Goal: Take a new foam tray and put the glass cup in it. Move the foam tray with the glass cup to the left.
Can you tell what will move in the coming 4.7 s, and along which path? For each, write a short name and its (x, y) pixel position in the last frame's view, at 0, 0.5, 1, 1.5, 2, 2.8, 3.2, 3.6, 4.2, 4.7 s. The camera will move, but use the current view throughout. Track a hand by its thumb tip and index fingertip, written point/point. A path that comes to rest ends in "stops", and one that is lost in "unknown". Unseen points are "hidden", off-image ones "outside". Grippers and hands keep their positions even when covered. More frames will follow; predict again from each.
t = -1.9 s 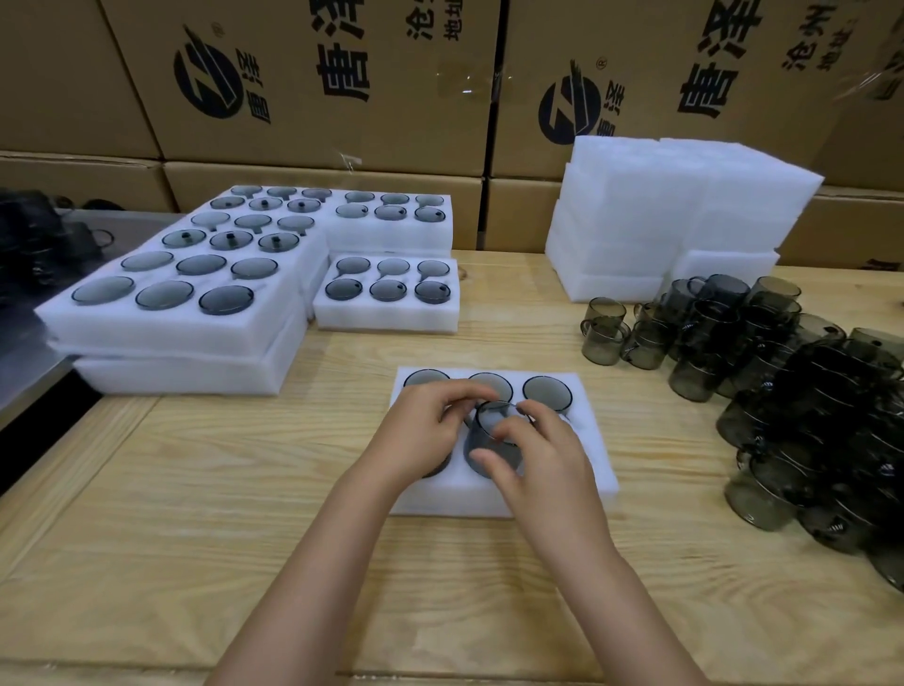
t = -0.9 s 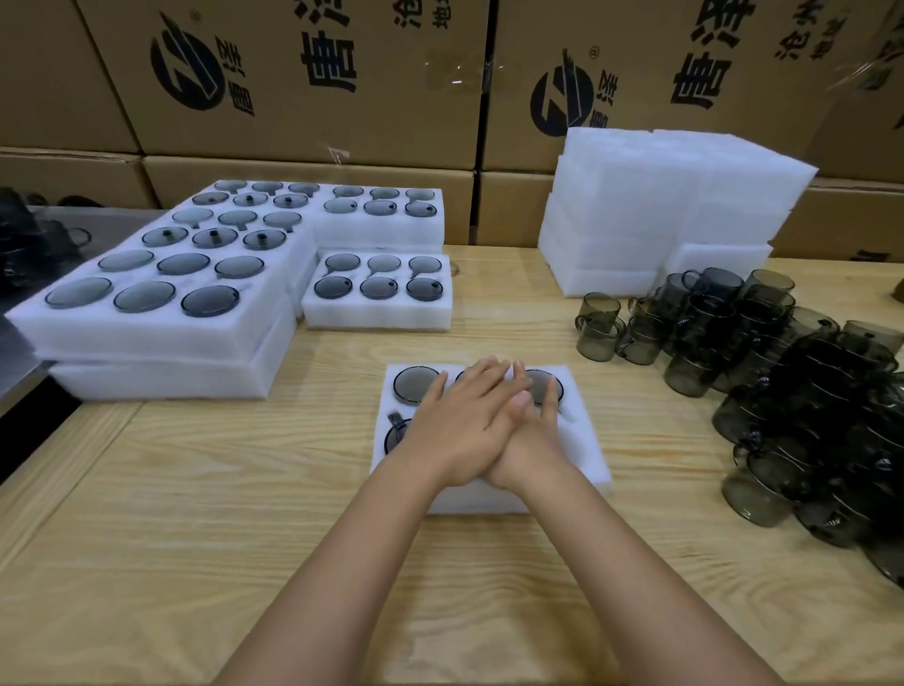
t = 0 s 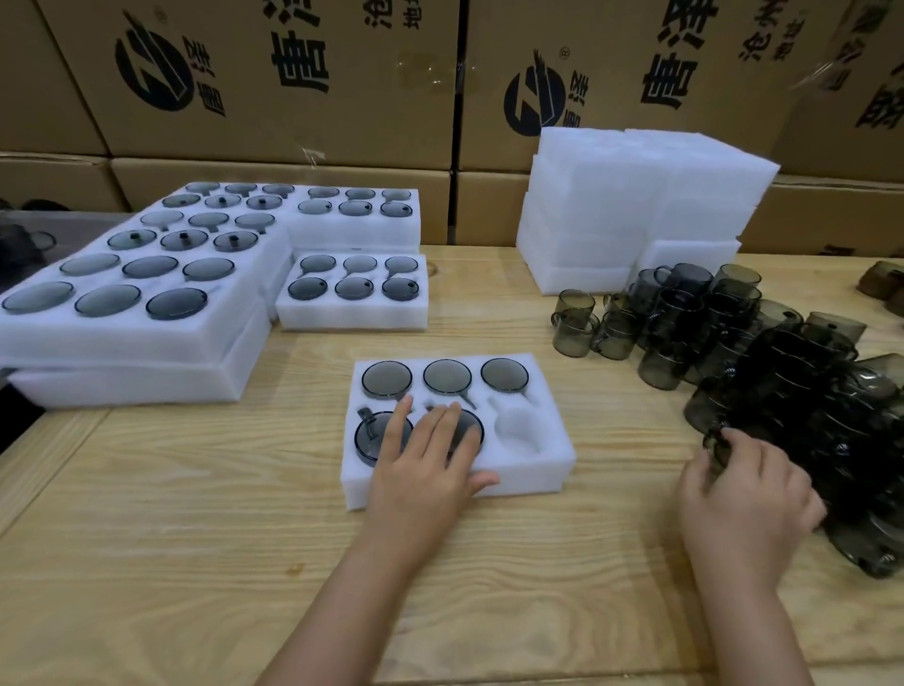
white foam tray: (456, 427) (456, 427) (456, 427) (456, 427) (456, 427) (438, 411) (417, 401) (386, 305) (347, 244) (338, 252)
smoky glass cup: (456, 434) (456, 434) (456, 434) (456, 434) (456, 434) (456, 434) (425, 417) (407, 317) (350, 243) (338, 246)
smoky glass cup: (737, 471) (665, 458) (623, 439) (519, 411) (517, 418) (512, 422) (499, 415) (478, 335) (403, 246) (388, 250)
left hand: (498, 454)/(457, 426) (487, 456)/(456, 426) (473, 446)/(456, 412) (457, 425)/(454, 403) (518, 352)/(508, 332) (421, 342)/(391, 321) (314, 377)/(363, 384) (254, 359)/(288, 343) (313, 380)/(320, 371) (322, 382)/(331, 378)
right hand: (711, 458)/(734, 438) (657, 465)/(654, 451) (600, 449)/(633, 404) (499, 427)/(513, 372) (532, 352)/(530, 330) (535, 380)/(524, 380) (524, 404)/(512, 379) (497, 338)/(495, 318) (423, 240)/(418, 238) (402, 244)/(414, 245)

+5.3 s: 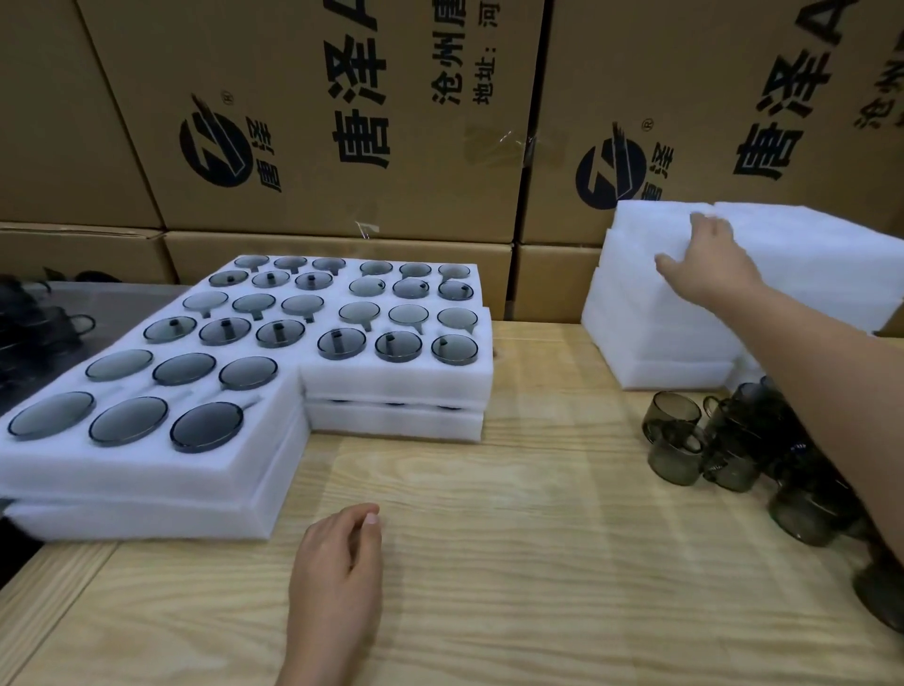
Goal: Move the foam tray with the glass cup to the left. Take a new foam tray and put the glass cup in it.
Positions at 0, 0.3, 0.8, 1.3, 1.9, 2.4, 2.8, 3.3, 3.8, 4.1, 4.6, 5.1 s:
white foam tray: (691, 238) (678, 220) (597, 444) (588, 642) (598, 649) stops
smoky glass cup: hidden hidden hidden outside outside outside outside (837, 592) (576, 654) (536, 616) (517, 604) (520, 597)
left hand: (368, 520)/(383, 512) (365, 519)/(381, 516) (339, 523)/(362, 505) (454, 663)/(459, 594) (423, 676)/(436, 595) (420, 667)/(442, 600) (424, 669)/(444, 601) (425, 661)/(439, 600) (596, 665)/(536, 531) (543, 600)/(509, 525) (504, 577)/(512, 530) (493, 555)/(503, 525)
right hand: (660, 255)/(699, 217) (679, 255)/(702, 240) (770, 639)/(750, 576) outside outside outside outside (858, 596)/(844, 569) (579, 599)/(571, 594) (528, 568)/(525, 519) (499, 568)/(514, 497) (508, 574)/(506, 503)

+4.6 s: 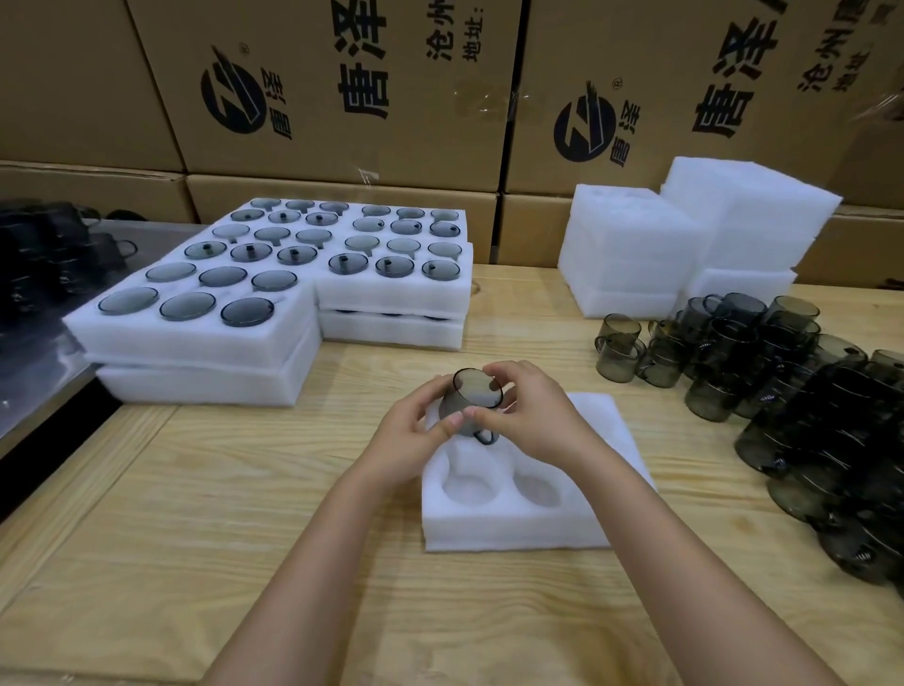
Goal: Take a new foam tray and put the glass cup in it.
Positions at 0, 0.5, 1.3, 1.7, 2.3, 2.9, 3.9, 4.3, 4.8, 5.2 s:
smoky glass cup: hidden hidden hidden (717, 357) (720, 355) (612, 348) (539, 402) (532, 409) stops
left hand: (467, 410)/(473, 374) (460, 395)/(469, 380) (498, 373)/(504, 364) (439, 386)/(439, 366) (451, 409)/(461, 379) (473, 361)/(485, 334) (526, 339)/(523, 331) (549, 373)/(550, 360) (522, 373)/(508, 351) (450, 411)/(443, 382)
right hand: (464, 406)/(479, 366) (471, 413)/(474, 372) (444, 420)/(445, 366) (446, 380)/(446, 385) (701, 337)/(729, 330) (611, 351)/(617, 357) (529, 348)/(519, 341) (504, 412)/(505, 363) (505, 398)/(507, 376) (607, 357)/(607, 368)

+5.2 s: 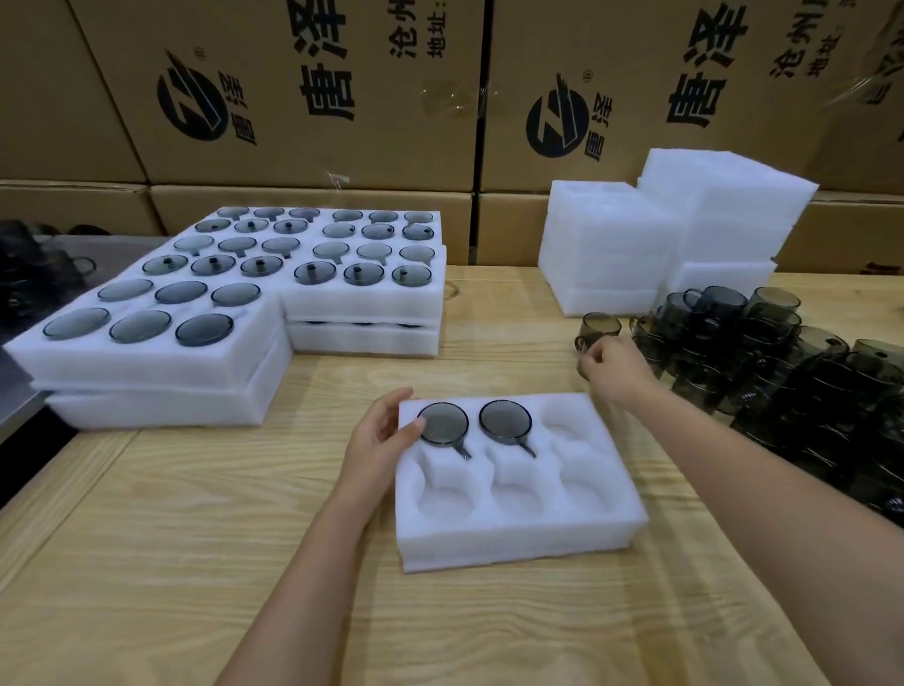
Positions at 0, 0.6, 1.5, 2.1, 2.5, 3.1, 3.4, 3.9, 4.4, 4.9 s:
smoky glass cup: (596, 362) (584, 349) (550, 385) (574, 420) (580, 426) (572, 428) stops
smoky glass cup: hidden hidden hidden hidden hidden hidden hidden (772, 383) (513, 448) (442, 472)
left hand: (422, 424)/(415, 393) (415, 399)/(418, 370) (565, 388)/(540, 349) (544, 435)/(532, 396) (595, 372)/(589, 342) (516, 376)/(517, 353) (384, 419)/(399, 405) (386, 434)/(409, 428) (453, 470)/(429, 404) (465, 506)/(448, 422)
right hand: (586, 359)/(587, 369) (593, 327)/(595, 337) (539, 368)/(540, 333) (554, 419)/(543, 382) (548, 403)/(533, 380) (529, 403)/(526, 383) (742, 350)/(745, 315) (778, 388)/(770, 376) (527, 437)/(521, 416) (436, 485)/(447, 409)

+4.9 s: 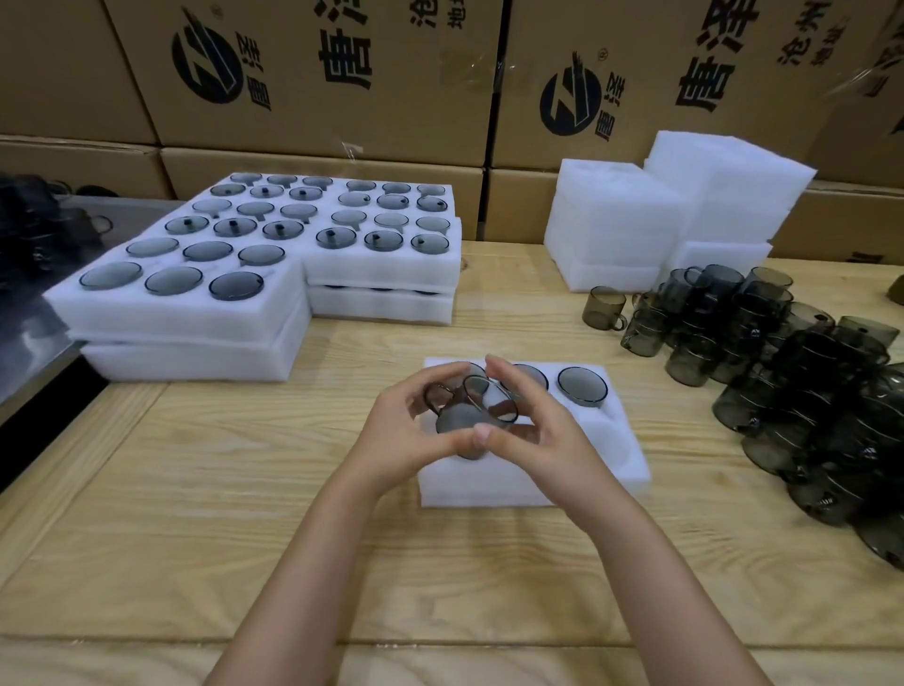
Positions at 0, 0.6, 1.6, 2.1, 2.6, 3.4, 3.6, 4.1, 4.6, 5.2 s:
smoky glass cup: hidden hidden hidden (863, 452) (860, 456) (755, 398) (615, 403) (526, 401) (544, 419) (536, 428)
left hand: (494, 445)/(477, 371) (417, 394)/(432, 369) (474, 386)/(478, 354) (433, 398)/(430, 366) (428, 399)/(429, 369) (428, 395)/(424, 364) (447, 385)/(455, 347) (557, 440)/(528, 361) (493, 412)/(510, 382) (508, 363)/(521, 360)
right hand: (468, 425)/(478, 358) (448, 446)/(466, 379) (431, 418)/(425, 361) (732, 402)/(750, 378) (861, 442)/(877, 430) (765, 416)/(768, 401) (638, 428)/(634, 412) (570, 403)/(565, 381) (532, 434)/(547, 376) (529, 407)/(521, 365)

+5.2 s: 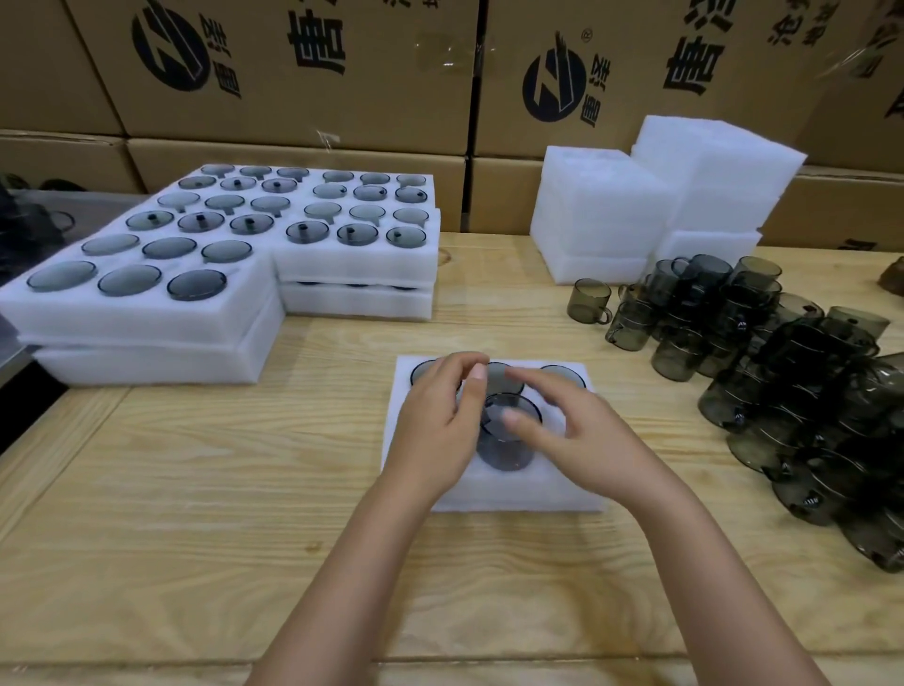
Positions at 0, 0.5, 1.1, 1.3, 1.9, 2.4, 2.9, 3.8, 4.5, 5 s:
white foam tray: (500, 434) (500, 434) (500, 434) (500, 434) (500, 434) (500, 434) (500, 434) (500, 434) (396, 359) (339, 336)
smoky glass cup: (432, 376) (432, 376) (432, 376) (432, 376) (432, 376) (432, 376) (432, 376) (432, 376) (353, 310) (299, 293)
smoky glass cup: (499, 380) (499, 380) (499, 380) (499, 380) (499, 380) (499, 380) (499, 380) (499, 380) (408, 319) (352, 302)
smoky glass cup: (561, 382) (561, 382) (561, 382) (561, 382) (561, 382) (561, 382) (561, 382) (561, 382) (460, 325) (403, 305)
smoky glass cup: (433, 436) (433, 436) (433, 436) (433, 436) (433, 436) (433, 436) (433, 436) (433, 436) (333, 350) (278, 330)
smoky glass cup: (508, 431) (496, 437) (500, 439) (500, 439) (500, 439) (500, 439) (500, 439) (500, 439) (396, 363) (340, 345)
smoky glass cup: (729, 400) (729, 400) (729, 400) (736, 403) (659, 413) (663, 417) (582, 430) (562, 434) (453, 371) (395, 350)
left hand: (479, 363)/(494, 360) (526, 396)/(546, 369) (407, 386)/(422, 367) (343, 389)/(361, 376) (353, 395)/(376, 389) (395, 377)/(412, 363) (514, 423)/(568, 389) (611, 422)/(588, 370) (372, 384)/(341, 372) (325, 366)/(306, 358)
right hand: (501, 410)/(494, 365) (463, 433)/(465, 361) (626, 373)/(634, 354) (696, 398)/(728, 383) (663, 422)/(643, 382) (639, 423)/(656, 369) (549, 441)/(577, 387) (523, 428)/(520, 373) (449, 337)/(471, 319) (395, 321)/(413, 308)

